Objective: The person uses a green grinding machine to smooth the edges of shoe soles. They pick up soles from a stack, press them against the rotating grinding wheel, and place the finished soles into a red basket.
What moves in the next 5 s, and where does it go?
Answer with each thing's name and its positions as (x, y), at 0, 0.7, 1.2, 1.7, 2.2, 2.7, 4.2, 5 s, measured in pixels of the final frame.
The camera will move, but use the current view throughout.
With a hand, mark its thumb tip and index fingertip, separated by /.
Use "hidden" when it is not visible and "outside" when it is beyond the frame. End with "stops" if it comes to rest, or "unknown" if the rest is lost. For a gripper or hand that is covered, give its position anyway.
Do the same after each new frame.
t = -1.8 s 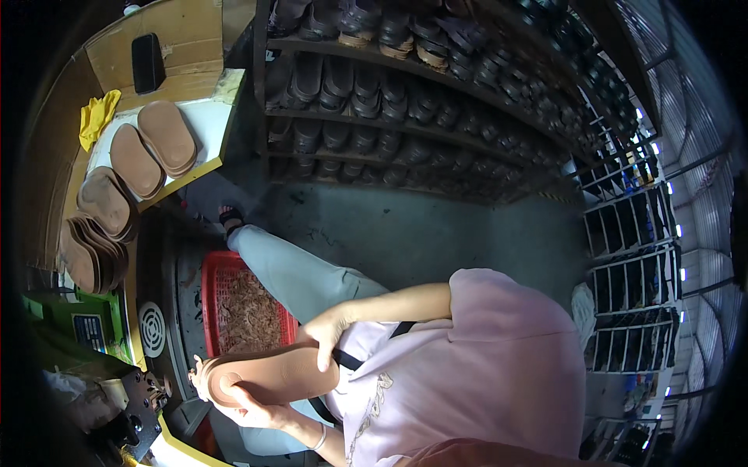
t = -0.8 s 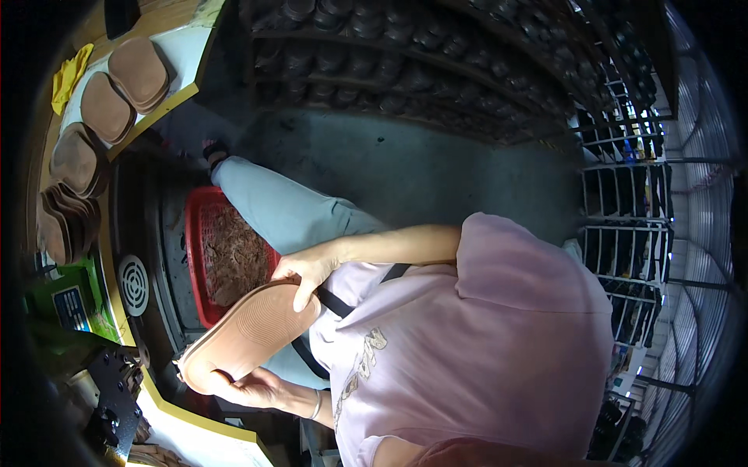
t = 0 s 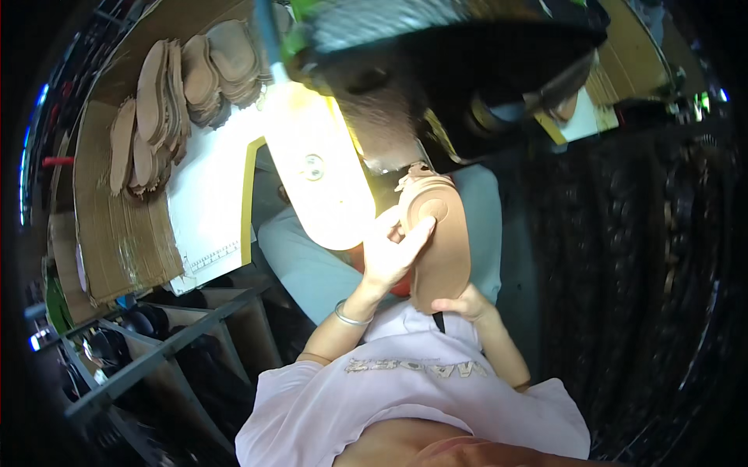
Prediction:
tan shoe sole: (438, 243) (459, 225) (435, 197) (396, 245) (433, 232) (493, 200) (496, 204) hidden
grey-brown shoe sole: (234, 50) (234, 50) (234, 50) (234, 50) (234, 50) (234, 50) (234, 50) (218, 65)
left hand: (431, 221)/(428, 205) (408, 210)/(403, 197) (367, 227)/(354, 192) (361, 285)/(362, 266) (408, 216)/(400, 192) (421, 205)/(411, 177) (395, 249)/(393, 216) (233, 99)/(218, 92)
right hand: (434, 305)/(425, 278) (496, 267)/(495, 242) (512, 166)/(513, 143) (433, 189)/(433, 150) (436, 291)/(437, 268) (560, 183)/(556, 166) (541, 147)/(542, 133) (500, 130)/(507, 119)

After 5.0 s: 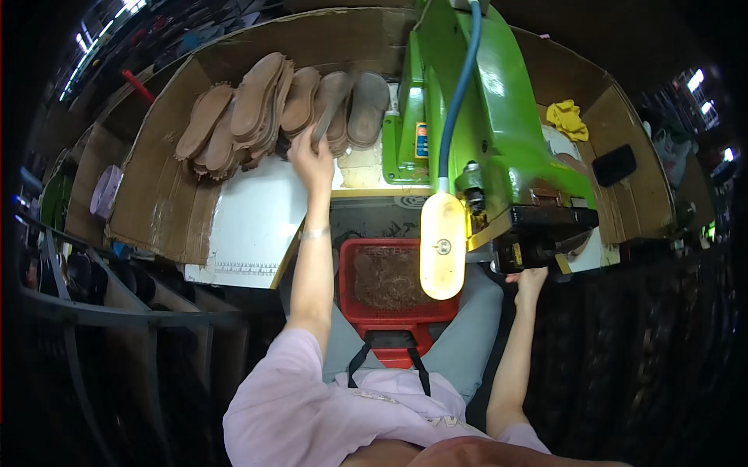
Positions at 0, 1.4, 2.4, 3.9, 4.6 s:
grey-brown shoe sole: (331, 107) (498, 302) (409, 312) (475, 292) (481, 291)
left hand: (327, 142)/(318, 129) (457, 289)/(458, 280) (356, 334)/(358, 322) (432, 291)/(429, 274) (439, 287)/(436, 282)
right hand: (522, 252)/(530, 244) (544, 305)/(553, 293) (451, 280)/(463, 243) (538, 284)/(540, 268) (552, 291)/(555, 279)

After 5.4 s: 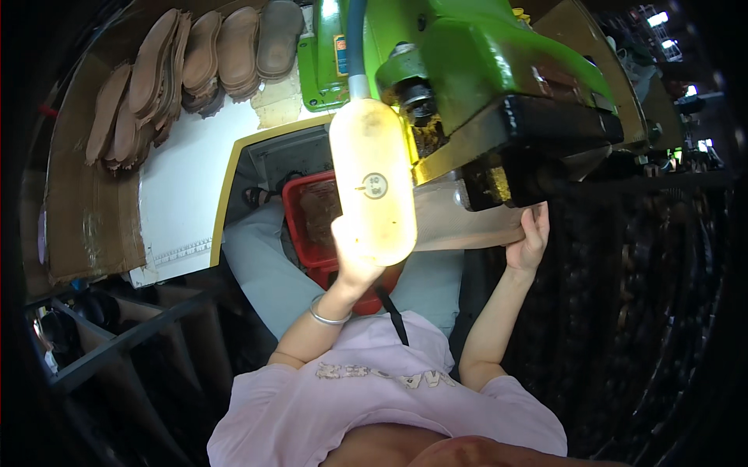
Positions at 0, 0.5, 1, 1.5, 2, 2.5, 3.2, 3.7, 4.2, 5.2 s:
grey-brown shoe sole: (450, 218) (375, 238) (368, 269) (443, 223) (343, 244) (577, 164) (553, 129) hidden hidden hidden
dark grey shoe sole: (279, 39) (279, 39) (279, 39) (279, 39) (279, 39) (258, 85) (225, 208) (415, 250) (459, 227) (393, 268)
left hand: (395, 225)/(390, 210) (306, 241)/(305, 225) (324, 306)/(317, 296) (382, 230)/(372, 219) (279, 220)/(283, 217) (251, 91)/(243, 84) (195, 198)/(150, 199) (412, 215)/(410, 204) (389, 223)/(390, 206) (396, 242)/(395, 217)
right hand: (527, 209)/(530, 195) (456, 200)/(461, 170) (393, 217)/(408, 190) (512, 194)/(520, 181) (432, 214)/(431, 193) (561, 189)/(559, 184) (470, 208)/(486, 178) (403, 300)/(402, 274) (516, 219)/(524, 201) (414, 209)/(427, 177)

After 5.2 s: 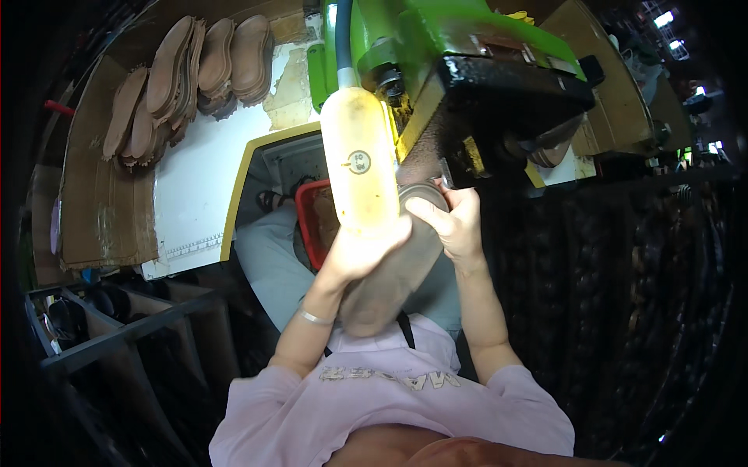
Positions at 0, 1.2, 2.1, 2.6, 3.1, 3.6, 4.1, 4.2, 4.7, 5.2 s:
dark grey shoe sole: (395, 263) (451, 232) (373, 225) (381, 259) (384, 237) (418, 248) (416, 216) (401, 215) (373, 222) (375, 220)
left hand: (400, 239)/(400, 215) (412, 214)/(407, 201) (314, 251)/(306, 226) (357, 313)/(351, 301) (393, 246)/(384, 224) (410, 211)/(409, 201) (340, 228)/(326, 194) (331, 234)/(318, 206) (304, 238)/(289, 223) (300, 238)/(290, 222)
right hand: (417, 206)/(430, 175) (487, 265)/(488, 253) (453, 207)/(455, 178) (403, 221)/(411, 184) (398, 243)/(426, 221) (417, 304)/(416, 295) (484, 230)/(492, 218) (474, 218)/(484, 204) (446, 213)/(456, 201) (430, 221)/(445, 209)

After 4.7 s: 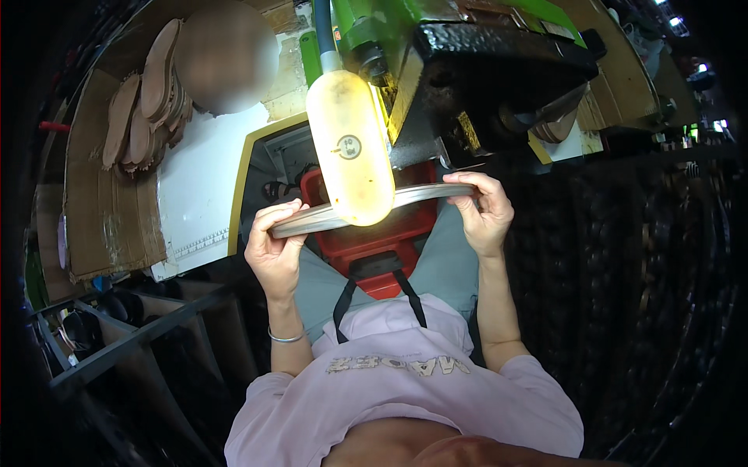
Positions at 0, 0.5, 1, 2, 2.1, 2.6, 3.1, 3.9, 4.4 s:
dark grey shoe sole: (374, 205) (373, 204) (376, 204) (359, 204) (358, 205) (380, 220) (359, 211) (377, 207) (373, 212)
left hand: (308, 226)/(292, 212) (305, 226)/(294, 210) (309, 222)/(300, 208) (285, 229)/(278, 221) (283, 233)/(278, 224) (372, 230)/(362, 209) (308, 214)/(289, 200) (317, 208)/(295, 199) (312, 209)/(290, 201)
right hand: (451, 192)/(460, 179) (435, 201)/(449, 189) (438, 204)/(451, 197) (452, 198)/(462, 191) (452, 197)/(463, 189) (405, 221)/(408, 204) (435, 221)/(439, 208) (458, 209)/(466, 194) (470, 213)/(466, 200)

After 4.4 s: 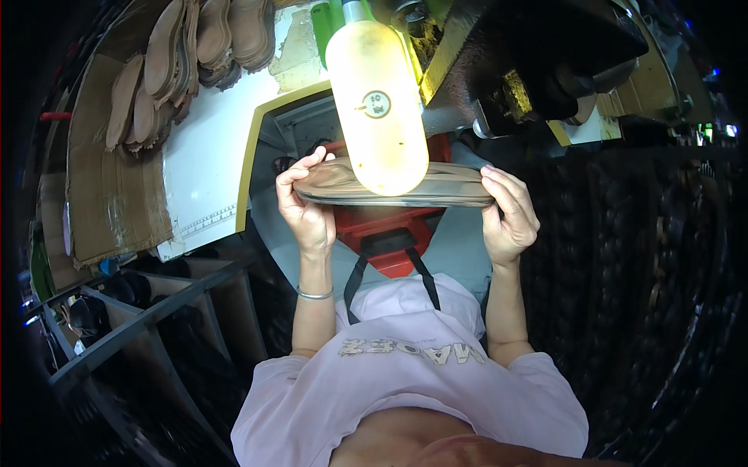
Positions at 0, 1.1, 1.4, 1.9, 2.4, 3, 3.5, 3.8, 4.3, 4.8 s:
dark grey shoe sole: (392, 186) (412, 184) (414, 185) (411, 181) (418, 171) (423, 173) (479, 206) (610, 112) hidden hidden
left hand: (326, 182)/(303, 173) (325, 191)/(324, 167) (316, 175)/(337, 158) (313, 166)/(327, 170) (306, 165)/(328, 170) (303, 169)/(336, 177) (465, 226)/(445, 165) (602, 335)/(615, 336) (265, 171)/(246, 162) (232, 50)/(211, 56)
right hand: (492, 191)/(489, 177) (490, 182)/(488, 164) (510, 169)/(487, 167) (512, 155)/(482, 169) (511, 153)/(483, 169) (511, 162)/(486, 180) (526, 257)/(519, 225) (601, 154)/(607, 140) (602, 129)/(600, 126) (533, 145)/(535, 139)

